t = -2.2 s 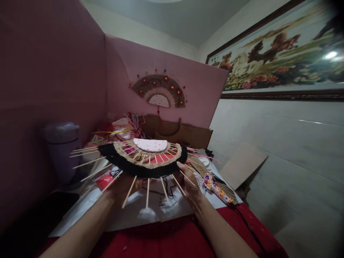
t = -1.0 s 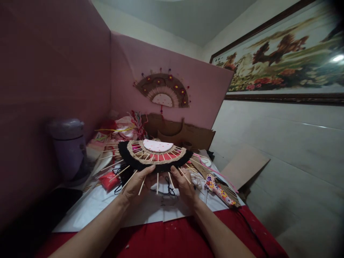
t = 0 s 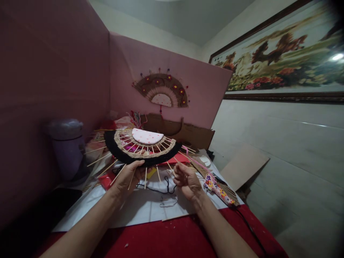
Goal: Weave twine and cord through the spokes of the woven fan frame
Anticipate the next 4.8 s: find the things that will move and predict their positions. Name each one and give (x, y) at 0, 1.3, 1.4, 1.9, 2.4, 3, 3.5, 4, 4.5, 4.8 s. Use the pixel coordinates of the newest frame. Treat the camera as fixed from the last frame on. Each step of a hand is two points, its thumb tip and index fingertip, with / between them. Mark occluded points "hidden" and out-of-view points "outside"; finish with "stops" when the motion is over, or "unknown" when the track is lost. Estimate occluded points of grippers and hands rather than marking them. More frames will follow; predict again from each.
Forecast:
semicircular woven fan frame: (144, 148) (143, 151) (143, 151) (143, 152) (143, 148) (150, 150) (147, 149) (145, 150) (149, 153) (151, 155)
black cord: (167, 190) (175, 182) (176, 183) (175, 186) (172, 186) (173, 190) (173, 182) (169, 179) (169, 179) (170, 182)
left hand: (145, 162)/(148, 152) (144, 162)/(145, 153) (143, 162)/(145, 153) (144, 163)/(146, 154) (140, 160)/(143, 153) (143, 163)/(147, 154) (140, 162)/(145, 154) (138, 161)/(142, 152) (141, 166)/(145, 158) (141, 166)/(145, 159)
right hand: (178, 164)/(177, 167) (182, 159)/(184, 164) (184, 157)/(182, 166) (184, 160)/(183, 162) (180, 162)/(180, 168) (181, 160)/(182, 169) (187, 159)/(186, 161) (188, 156)/(188, 162) (187, 158)/(189, 162) (185, 158)/(188, 162)

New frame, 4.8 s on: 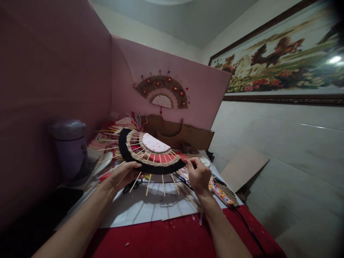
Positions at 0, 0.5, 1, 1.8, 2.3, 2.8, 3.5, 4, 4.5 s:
semicircular woven fan frame: (152, 156) (142, 148) (141, 148) (159, 165) (152, 159) (155, 157) (159, 154) (149, 147) (147, 147)
short pink string: hidden (193, 157) (203, 159) (158, 129) hidden hidden hidden hidden hidden
left hand: (142, 167)/(146, 159) (138, 161)/(142, 151) (138, 160)/(142, 152) (156, 177)/(159, 169) (149, 170)/(151, 161) unknown
right hand: (185, 159)/(188, 163) (194, 156)/(190, 160) (202, 160)/(203, 164) (171, 135)/(168, 136) (176, 127)/(173, 129) (205, 156)/(202, 155) (191, 164)/(189, 171) (196, 160)/(194, 164) (195, 158)/(194, 162)

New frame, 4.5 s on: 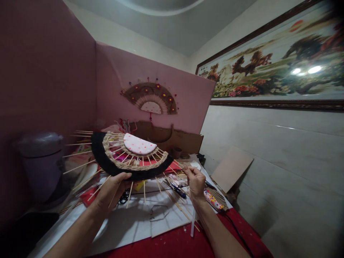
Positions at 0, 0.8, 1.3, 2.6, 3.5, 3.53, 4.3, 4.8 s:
black cord: (164, 190) (165, 189) (166, 188) (166, 189) (165, 197) stops
right hand: (185, 166)/(184, 170) (190, 164)/(190, 168) (185, 166)/(185, 169) (186, 165)/(186, 171) (181, 169)/(179, 168) (180, 170)/(178, 169) (179, 173)/(177, 174) (187, 173)/(184, 176)

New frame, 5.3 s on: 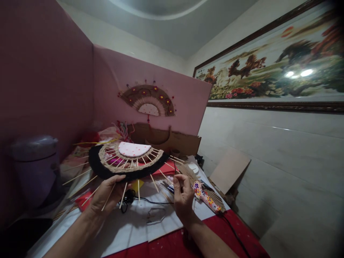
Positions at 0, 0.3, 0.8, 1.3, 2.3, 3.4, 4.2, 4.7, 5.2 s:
semicircular woven fan frame: (131, 162) (131, 161) (136, 163) (138, 164) (146, 164) (138, 161) (137, 161) (140, 164) (141, 166)
black cord: (160, 203) (160, 204) (159, 204) (156, 204) (105, 191) (128, 200) (128, 201) (150, 188) hidden
left hand: (126, 178)/(128, 166) (126, 177)/(129, 165) (130, 179)/(133, 169) (130, 179)/(134, 168) (137, 179)/(147, 170) (129, 175)/(134, 167) (127, 175)/(132, 164) (131, 177)/(136, 168) (134, 179)/(140, 170)
right hand: (175, 180)/(174, 179) (174, 180)/(172, 177) (167, 184)/(162, 181) (165, 185)/(163, 192) (143, 214)/(135, 227) (202, 165)/(188, 163) (201, 164)/(187, 162) (153, 194)/(150, 185) (153, 183)/(149, 183)

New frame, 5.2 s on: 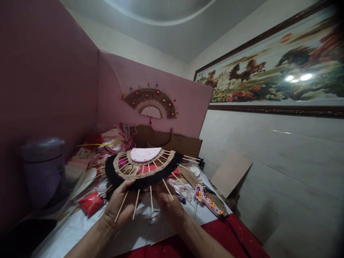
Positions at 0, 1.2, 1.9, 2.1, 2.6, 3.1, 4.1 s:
semicircular woven fan frame: (145, 168) (142, 166) (138, 163) (133, 162) (134, 162) stops
black cord: hidden (171, 179) (171, 173) (159, 206) (162, 197) (162, 201) (143, 202)
left hand: (138, 181)/(143, 172) (135, 178)/(140, 168) (134, 175)/(137, 163) (133, 173)/(135, 161) (133, 172)/(136, 162) (135, 172)/(140, 164) (137, 175)/(139, 166)
right hand: (157, 185)/(153, 185) (168, 187)/(168, 175) (169, 189)/(166, 179) (169, 190)/(166, 183) (183, 181)/(182, 177) (178, 187)/(176, 182) (155, 207)/(147, 199)

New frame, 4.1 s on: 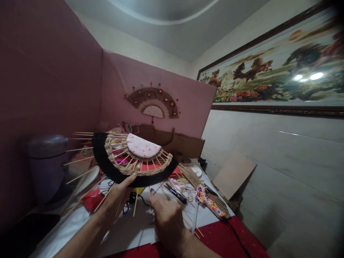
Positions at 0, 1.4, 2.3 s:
semicircular woven fan frame: (138, 161) (131, 151) (130, 152)
black cord: (144, 201) (145, 206) (148, 208)
left hand: (138, 173)/(141, 164) (132, 168)/(133, 159) (132, 167)/(133, 165)
right hand: (155, 206)/(148, 197) (158, 205)/(153, 203) (158, 189)/(160, 192)

